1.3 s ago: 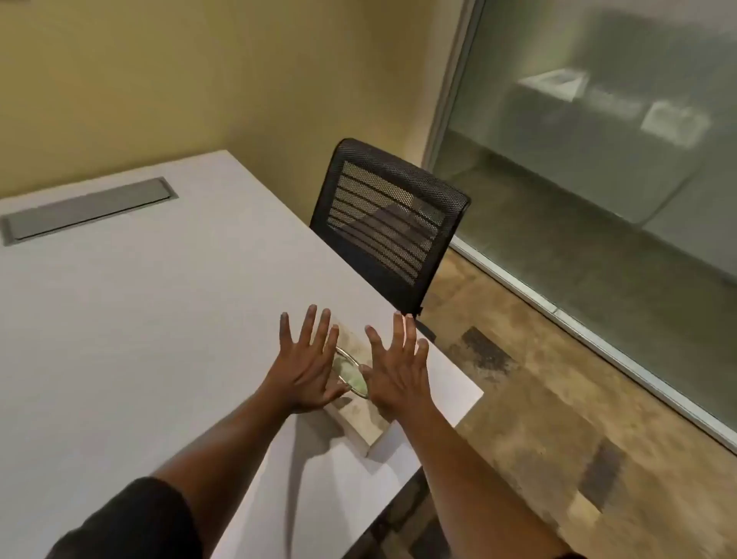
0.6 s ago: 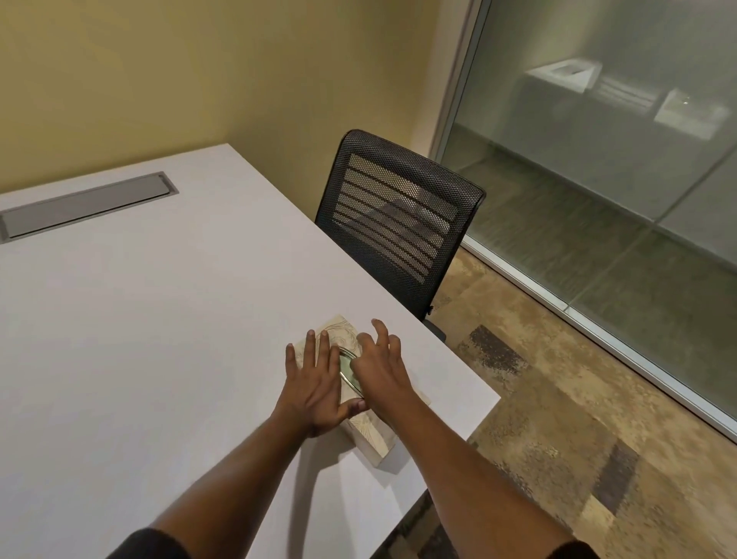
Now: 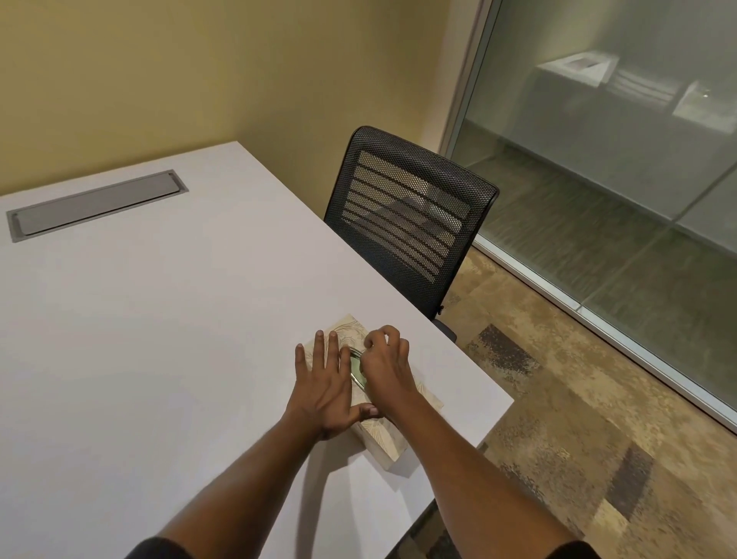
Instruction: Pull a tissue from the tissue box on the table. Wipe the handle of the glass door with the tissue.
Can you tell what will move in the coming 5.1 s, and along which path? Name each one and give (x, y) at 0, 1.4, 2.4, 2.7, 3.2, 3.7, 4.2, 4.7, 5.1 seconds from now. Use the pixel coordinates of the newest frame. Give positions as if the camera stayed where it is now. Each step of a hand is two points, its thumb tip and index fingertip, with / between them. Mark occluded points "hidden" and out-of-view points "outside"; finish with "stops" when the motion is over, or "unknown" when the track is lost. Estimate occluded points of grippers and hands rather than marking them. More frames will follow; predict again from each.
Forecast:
left hand: (381, 404)/(342, 343) (536, 434)/(492, 363) unknown
right hand: (374, 385)/(371, 375) (594, 386)/(598, 398) unknown

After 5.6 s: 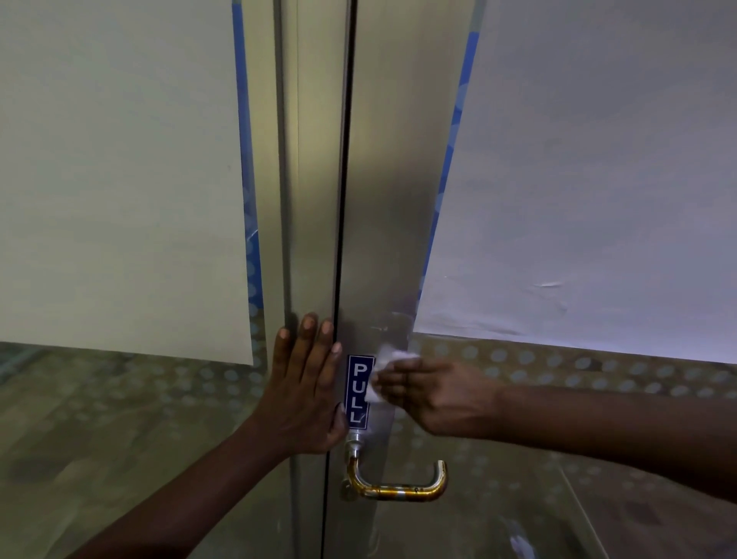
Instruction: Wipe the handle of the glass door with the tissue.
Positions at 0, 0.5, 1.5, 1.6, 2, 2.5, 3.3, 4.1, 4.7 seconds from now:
white tissue: (389, 369) (381, 413) (403, 446) (405, 436) (384, 440) (342, 454) (350, 455) (350, 462) (364, 483)
left hand: (348, 390)/(336, 329) (346, 390)/(338, 330) (325, 435)/(332, 375) (321, 441)/(331, 380) (318, 445)/(326, 385) (311, 432)/(326, 391) (333, 427)/(325, 382) stops
right hand: (399, 398)/(378, 382) (395, 442)/(375, 432) (418, 445)/(386, 446) (415, 436)/(391, 427) (394, 429)/(367, 433) (318, 463)/(338, 452) (359, 468)/(365, 455) (359, 474)/(358, 462) (383, 494)/(372, 475)

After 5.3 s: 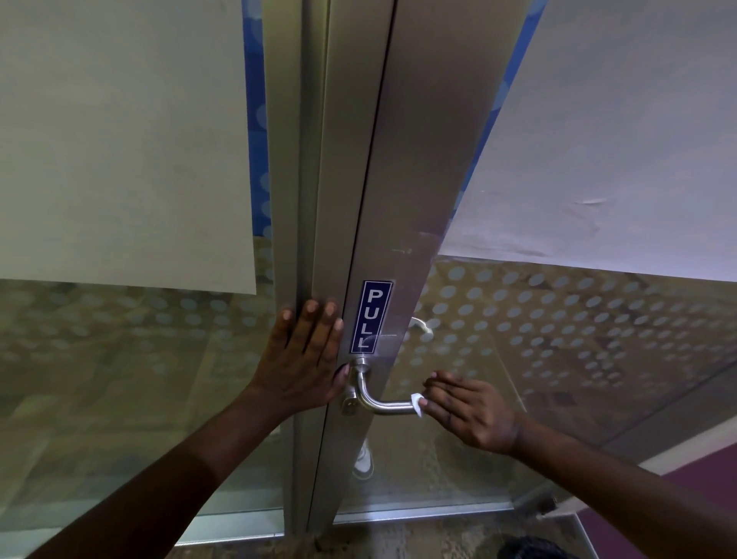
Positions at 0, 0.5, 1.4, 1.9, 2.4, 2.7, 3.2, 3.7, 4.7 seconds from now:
white tissue: (418, 402) (435, 386) (442, 417) (391, 433) (355, 413) (405, 421) (449, 377) (430, 391) (407, 407)
right hand: (432, 399)/(420, 389) (444, 386)/(434, 378) (453, 412)/(433, 386) (391, 445)/(381, 414) (357, 419)/(358, 384) (404, 432)/(401, 392) (459, 398)/(451, 371) (463, 436)/(437, 400) (433, 423)/(415, 410)

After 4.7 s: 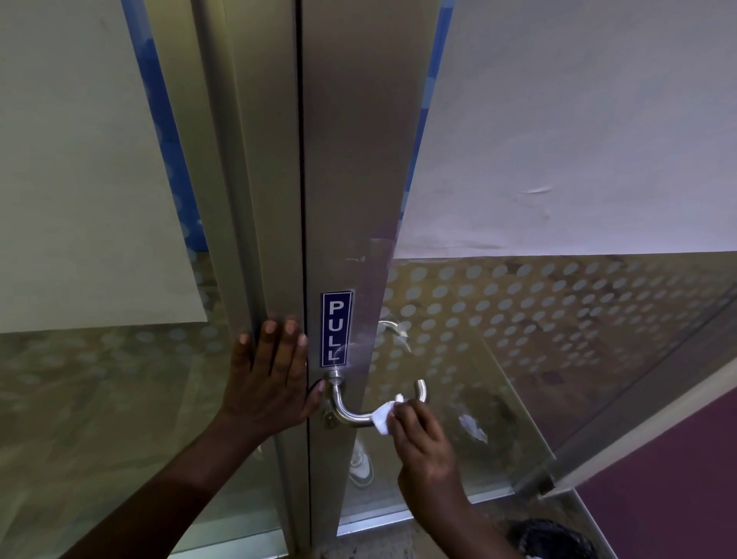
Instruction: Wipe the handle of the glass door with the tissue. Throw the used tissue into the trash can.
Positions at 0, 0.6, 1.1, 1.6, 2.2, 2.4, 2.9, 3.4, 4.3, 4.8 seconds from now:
white tissue: (386, 415) (335, 389) (402, 407) (416, 365) (367, 433) (343, 427) (410, 424) (422, 427) (684, 492) (715, 543)
left hand: (323, 369)/(301, 325) (324, 379)/(301, 324) (324, 379)/(300, 324) (325, 378)/(300, 324) (326, 377)/(302, 325) (324, 377)/(301, 325) (333, 383)/(302, 326) (384, 447)/(373, 380) (579, 497)/(574, 437) (631, 526)/(622, 490)
right hand: (413, 428)/(394, 416) (325, 409)/(320, 401) (410, 418)/(400, 412) (422, 367)/(423, 354) (370, 430)/(364, 405) (343, 414)/(339, 395) (410, 416)/(406, 392) (424, 424)/(427, 398) (679, 503)/(689, 498) outside/(724, 548)

